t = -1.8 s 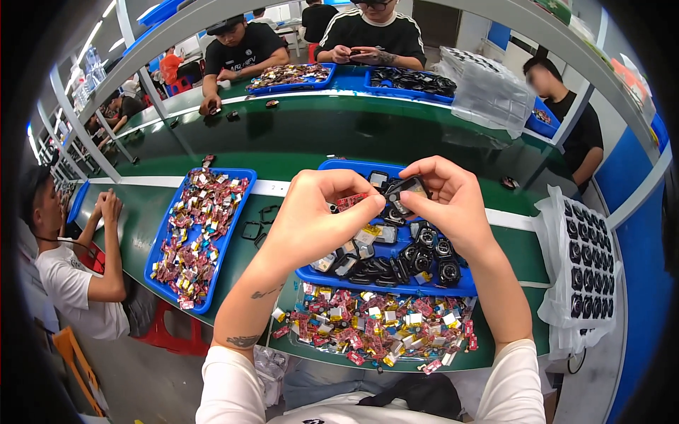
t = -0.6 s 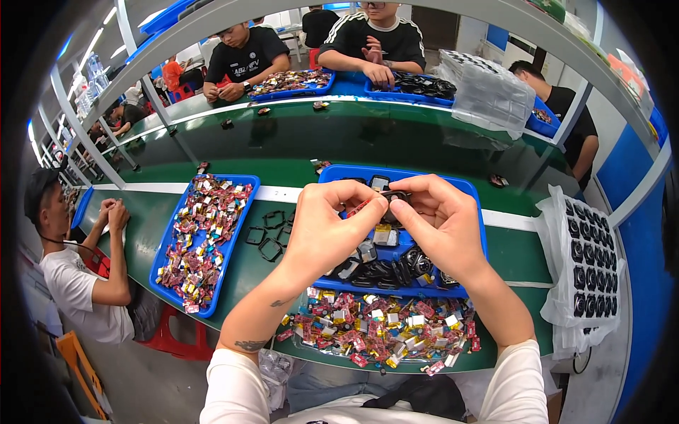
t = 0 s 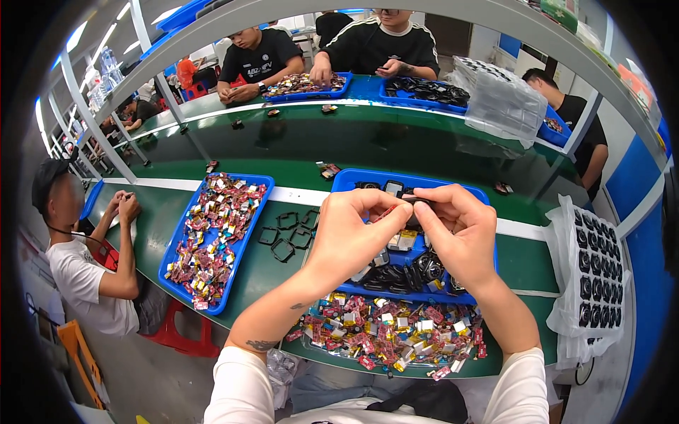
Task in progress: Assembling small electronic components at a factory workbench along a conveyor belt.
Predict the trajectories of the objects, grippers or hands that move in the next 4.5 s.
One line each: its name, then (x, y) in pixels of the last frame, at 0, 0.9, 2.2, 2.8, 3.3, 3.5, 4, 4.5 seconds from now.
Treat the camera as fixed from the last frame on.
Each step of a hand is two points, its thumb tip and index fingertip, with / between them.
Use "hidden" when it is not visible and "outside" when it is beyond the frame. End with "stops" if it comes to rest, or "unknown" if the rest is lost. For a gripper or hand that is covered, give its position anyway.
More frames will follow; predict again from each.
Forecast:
black watch case: (417, 201) (440, 198) (436, 200) (435, 256) (533, 170) (535, 195) (536, 194) (499, 196)
red circuit board with battery: (391, 208) (419, 208) (418, 198) (420, 263) hidden hidden hidden hidden
left hand: (408, 210)/(403, 210) (414, 224)/(413, 217) (414, 209)/(407, 204) (411, 237)/(410, 224) (304, 134)/(308, 111) (306, 135)/(309, 115) (309, 128)/(318, 116) (320, 125)/(337, 156)
right hand: (420, 205)/(418, 193) (428, 196)/(430, 181) (427, 199)/(432, 188) (436, 256)/(430, 248) (525, 170)/(535, 168) (527, 193)/(542, 196) (540, 196)/(545, 200) (390, 292)/(391, 273)

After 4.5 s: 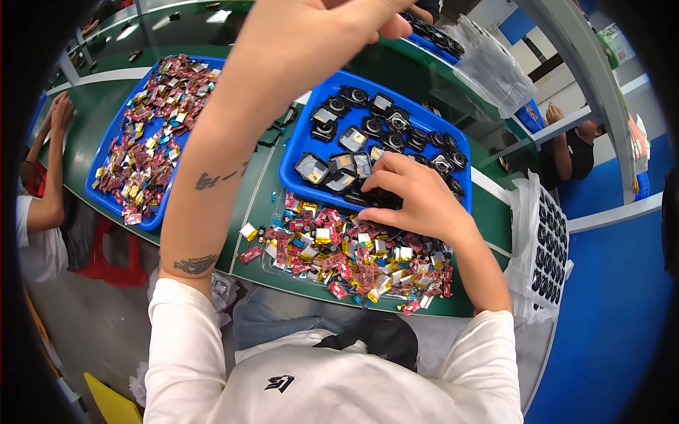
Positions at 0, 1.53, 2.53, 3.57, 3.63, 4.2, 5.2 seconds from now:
red circuit board with battery: hidden (430, 131) (435, 131) (419, 122) (415, 115) (414, 107) (412, 101)
red circuit board with battery: hidden (408, 191) (375, 191) stops
left hand: outside/(410, 32) (415, 144)/(425, 110) (424, 123)/(416, 120) (443, 138)/(437, 120) (440, 134)/(432, 122) (440, 127)/(435, 124) (440, 121)/(433, 115)
right hand: (371, 211)/(376, 189) (475, 121)/(464, 120) (449, 138)/(464, 129) (455, 131)/(455, 124) (456, 134)/(455, 127) (466, 127)/(452, 127) (422, 149)/(412, 123)

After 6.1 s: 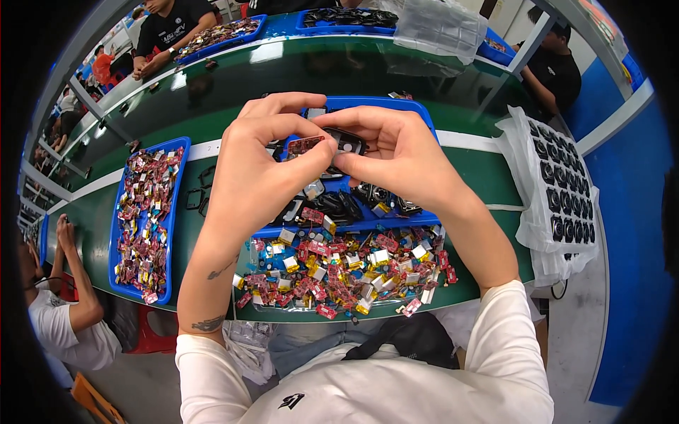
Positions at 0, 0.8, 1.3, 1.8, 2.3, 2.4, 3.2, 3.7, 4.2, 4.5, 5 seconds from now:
red circuit board with battery: (304, 145) (319, 136) (332, 125) (350, 124) (349, 118) (400, 81) (426, 96) (442, 106) stops
black watch case: (345, 146) (347, 134) (358, 114) (377, 99) (342, 97) (398, 70) (469, 102) (443, 108) stops
red circuit board with battery: (312, 215) (312, 215) (312, 215) (312, 215) (312, 215) (312, 215) (312, 215) (312, 215) (308, 214) (338, 155) (349, 147)
red circuit board with battery: hidden hidden hidden hidden hidden hidden hidden hidden hidden (354, 191) (369, 180)
left hand: (322, 147)/(319, 140) (327, 137)/(321, 126) (328, 142)/(320, 138) (339, 142)/(339, 138) (326, 127)/(293, 117) (299, 111)/(273, 102) (225, 75)/(231, 95) (275, 91)/(284, 74) (306, 118)/(305, 113) (324, 147)/(321, 144) (328, 162)/(317, 155)
right hand: (339, 157)/(318, 123) (348, 135)/(321, 111) (354, 121)/(335, 101) (359, 127)/(350, 102) (368, 117)/(362, 100) (410, 79)/(406, 65) (467, 94)/(469, 99) (345, 215)/(331, 189) (322, 216)/(325, 203) (349, 161)/(347, 148) (359, 152)/(358, 139)

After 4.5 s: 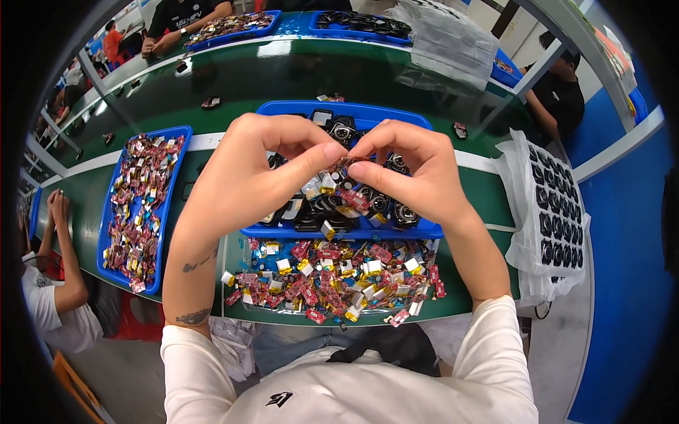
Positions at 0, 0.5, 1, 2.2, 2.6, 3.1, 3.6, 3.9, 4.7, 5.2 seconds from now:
red circuit board with battery: (346, 164) (361, 157) (358, 153) (329, 151) (334, 158) (312, 143) (303, 140) (306, 148) (320, 156) (321, 159)
black watch case: hidden hidden hidden hidden hidden (384, 206) (378, 204) (368, 176) (367, 160) (371, 159)
red circuit board with battery: (355, 200) (367, 191) hidden (360, 193) stops
left hand: (333, 155)/(329, 151) (335, 171)/(326, 162) (343, 154)/(327, 153) (355, 163)/(348, 150) (361, 170)/(356, 162) (349, 146)/(343, 145) (335, 139)/(329, 141) (333, 144)/(327, 148) stops
right hand: (355, 171)/(354, 158) (367, 164)/(367, 150) (358, 174)/(353, 144) (376, 148)/(371, 145) (390, 155)/(382, 160) (371, 136)/(374, 124) (391, 201)/(372, 177) (369, 193)/(375, 176) (357, 161)/(347, 129) (355, 159)/(347, 137)

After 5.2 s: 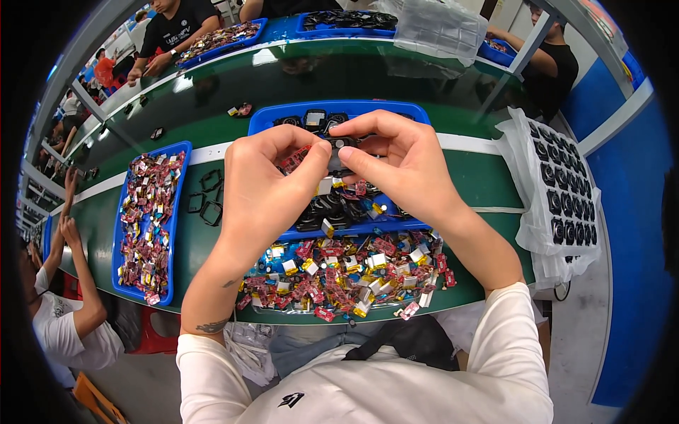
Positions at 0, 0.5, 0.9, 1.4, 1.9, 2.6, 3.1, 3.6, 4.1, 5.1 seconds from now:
red circuit board with battery: (294, 159) (343, 144) (310, 143) (224, 138) (438, 87) (441, 106) stops
black watch case: (341, 152) (357, 140) (356, 137) (320, 134) (439, 83) (446, 108) stops
red circuit board with battery: hidden hidden hidden hidden hidden hidden hidden (331, 272) (361, 164) (340, 148)
left hand: (322, 144)/(319, 151) (336, 151)/(330, 149) (345, 154)/(346, 157) (347, 149)/(303, 155) (364, 197)/(319, 205) (353, 173)/(325, 189) (351, 166)/(329, 183) (349, 165)/(332, 178) (347, 159)/(350, 150) (333, 158)/(324, 151)
right hand: (343, 155)/(334, 134) (358, 136)/(361, 127) (366, 136)/(375, 129) (362, 145)/(370, 126) (446, 79)/(444, 78) (396, 139)/(396, 135) (339, 300)/(339, 282) (337, 266)/(346, 257) (368, 144)/(359, 152) (364, 158)/(355, 140)

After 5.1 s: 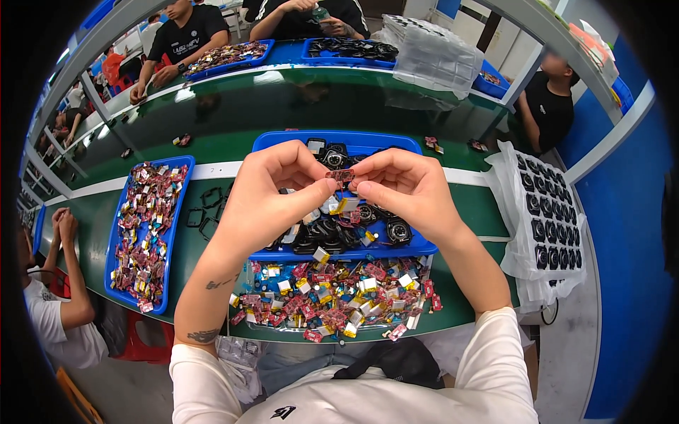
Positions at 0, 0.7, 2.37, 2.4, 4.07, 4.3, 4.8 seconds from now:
red circuit board with battery: (342, 177) (348, 182) (319, 181) (320, 181) (317, 195) (331, 190) (349, 176)
black watch case: hidden hidden (386, 199) (387, 199) (349, 200) (355, 189) (360, 179)
left hand: (335, 185)/(327, 178) (342, 193)/(338, 186) (345, 183)/(344, 184) (345, 183)/(344, 184) (338, 193)/(331, 191) (344, 188)/(338, 184) (341, 186)/(335, 184)
right hand: (363, 187)/(355, 170) (368, 185)/(362, 174) (389, 210)/(391, 189) (390, 210)/(392, 189) (351, 199)/(332, 177) (357, 189)/(340, 169) (365, 174)/(353, 160)

